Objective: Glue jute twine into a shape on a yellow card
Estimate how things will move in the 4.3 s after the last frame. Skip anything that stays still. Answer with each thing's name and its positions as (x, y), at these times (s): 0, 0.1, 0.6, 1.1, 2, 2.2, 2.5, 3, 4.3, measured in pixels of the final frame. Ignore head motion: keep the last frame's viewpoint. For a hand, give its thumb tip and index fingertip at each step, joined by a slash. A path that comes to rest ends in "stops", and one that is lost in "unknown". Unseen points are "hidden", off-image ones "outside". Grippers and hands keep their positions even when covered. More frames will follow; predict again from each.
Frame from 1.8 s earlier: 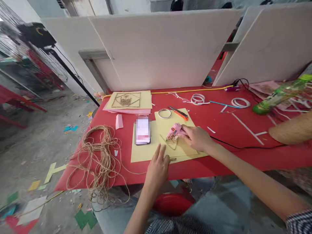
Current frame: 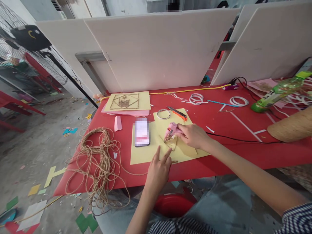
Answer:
pink hot glue gun: (174, 130) (173, 128) (211, 115) (220, 127) (224, 131) stops
yellow card with twine V: (152, 145) (152, 145) (152, 145) (159, 138) (158, 137) (158, 137) (158, 137) (159, 137) (163, 141)
plain yellow sheet: (185, 122) (185, 122) (185, 122) (185, 122) (196, 149) (191, 140) (190, 136) (188, 140) (200, 156)
left hand: (165, 163)/(170, 164) (164, 163)/(170, 164) (167, 171)/(170, 172) (160, 161)/(163, 164) (157, 159)/(160, 167) (157, 159)/(160, 166) (158, 159)/(161, 165) (158, 160)/(161, 167) (175, 176)/(181, 171)
right hand: (177, 133)/(175, 129) (175, 131)/(174, 127) (212, 120)/(213, 117) (218, 136)/(215, 129) (196, 178)/(177, 165) (202, 156)/(188, 153) (201, 138)/(202, 138) (191, 153)/(201, 154) (188, 141)/(202, 141)

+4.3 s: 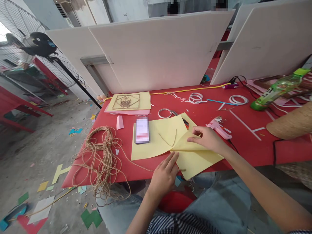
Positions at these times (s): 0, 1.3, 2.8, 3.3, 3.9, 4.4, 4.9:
yellow card with twine V: (159, 138) (159, 138) (159, 138) (158, 132) (156, 132) (154, 131) (152, 129)
plain yellow sheet: (195, 151) (202, 148) hidden (177, 102) stops
orange and black utility knife: (183, 120) (183, 120) (183, 120) (183, 120) (183, 120) (183, 120) (190, 136)
left hand: (173, 171)/(179, 167) (171, 168)/(173, 170) (164, 158)/(168, 157) (163, 150)/(165, 158) (161, 150)/(162, 159) (161, 149)/(162, 159) (159, 146)/(164, 151)
right hand: (185, 137)/(198, 138) (196, 167)/(188, 161) unknown

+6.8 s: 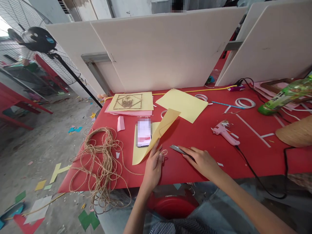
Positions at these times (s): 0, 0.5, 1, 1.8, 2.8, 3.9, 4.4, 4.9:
orange and black utility knife: (184, 153) (184, 153) (183, 155) (182, 155) (182, 154) (183, 159) (204, 156) (205, 155)
right hand: (184, 154)/(178, 146) (184, 154)/(178, 146) (184, 156)/(179, 147) (183, 157)/(178, 148) (182, 157)/(177, 147) (183, 160)/(177, 151) (204, 157)/(198, 147) (205, 158)/(197, 147)

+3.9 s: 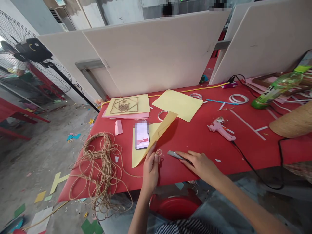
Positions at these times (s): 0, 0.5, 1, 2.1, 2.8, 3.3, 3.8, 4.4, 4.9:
yellow card with twine V: (155, 136) (155, 136) (157, 138) (164, 142) stops
orange and black utility knife: (181, 158) (201, 153) (201, 152) (207, 191) (200, 178) (195, 179) (199, 174) (205, 138) (203, 129)
left hand: (158, 153)/(163, 159) (158, 153)/(162, 162) (159, 153)/(161, 164) (163, 179)/(173, 181) (173, 194)/(181, 196) (171, 192)/(176, 189) (174, 190)/(177, 191) (177, 192)/(178, 204) (166, 151)/(165, 164)
right hand: (182, 159)/(175, 151) (201, 155)/(196, 145) (203, 155)/(194, 145) (201, 195)/(188, 183) (201, 181)/(191, 167) (196, 181)/(186, 169) (200, 176)/(191, 164) (208, 142)/(206, 137) (195, 132)/(192, 129)

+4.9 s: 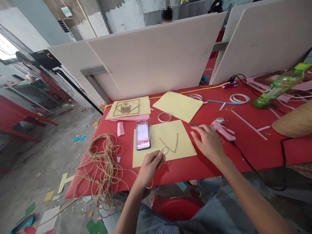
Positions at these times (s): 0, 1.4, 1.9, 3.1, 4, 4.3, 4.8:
orange and black utility knife: (201, 129) (209, 135) (209, 135) (204, 130) (199, 147) (187, 158) (183, 153)
left hand: (164, 151)/(163, 163) (142, 144)/(144, 140) (138, 148)/(138, 140) (167, 144)/(164, 154) (163, 147)/(162, 158) (164, 147)/(162, 158) (167, 151)/(167, 161)
right hand: (192, 132)/(190, 129) (182, 145)/(184, 152) (182, 146)/(184, 153) (201, 131)/(202, 128) (199, 149)/(198, 147) (190, 159)/(186, 157) (185, 155)/(183, 147)

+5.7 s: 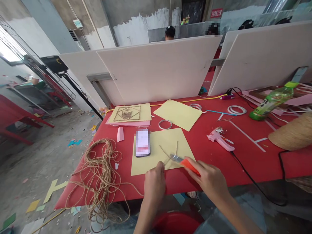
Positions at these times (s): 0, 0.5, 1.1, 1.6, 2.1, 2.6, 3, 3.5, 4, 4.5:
orange and black utility knife: (188, 164) (196, 138) (203, 141) stops
short piece of jute twine: hidden (168, 177) (172, 171) (184, 173) (178, 165) (179, 167) (178, 167) (175, 163) stops
left hand: (160, 171)/(160, 177) (167, 173)/(166, 187) (170, 174)/(170, 188) (106, 161)/(109, 164) (147, 158)/(151, 150) (158, 160)/(164, 153) (158, 160)/(164, 152) (159, 161)/(164, 148) (160, 163)/(166, 151) (160, 165)/(166, 151)
right hand: (196, 161)/(194, 153) (195, 139)/(197, 136) (179, 157)/(177, 159) (182, 145)/(181, 150) (164, 145)/(161, 140) (166, 149)/(160, 147) (164, 150)/(159, 149) (170, 153)/(170, 154) (181, 169)/(184, 174) (186, 168)/(174, 162)

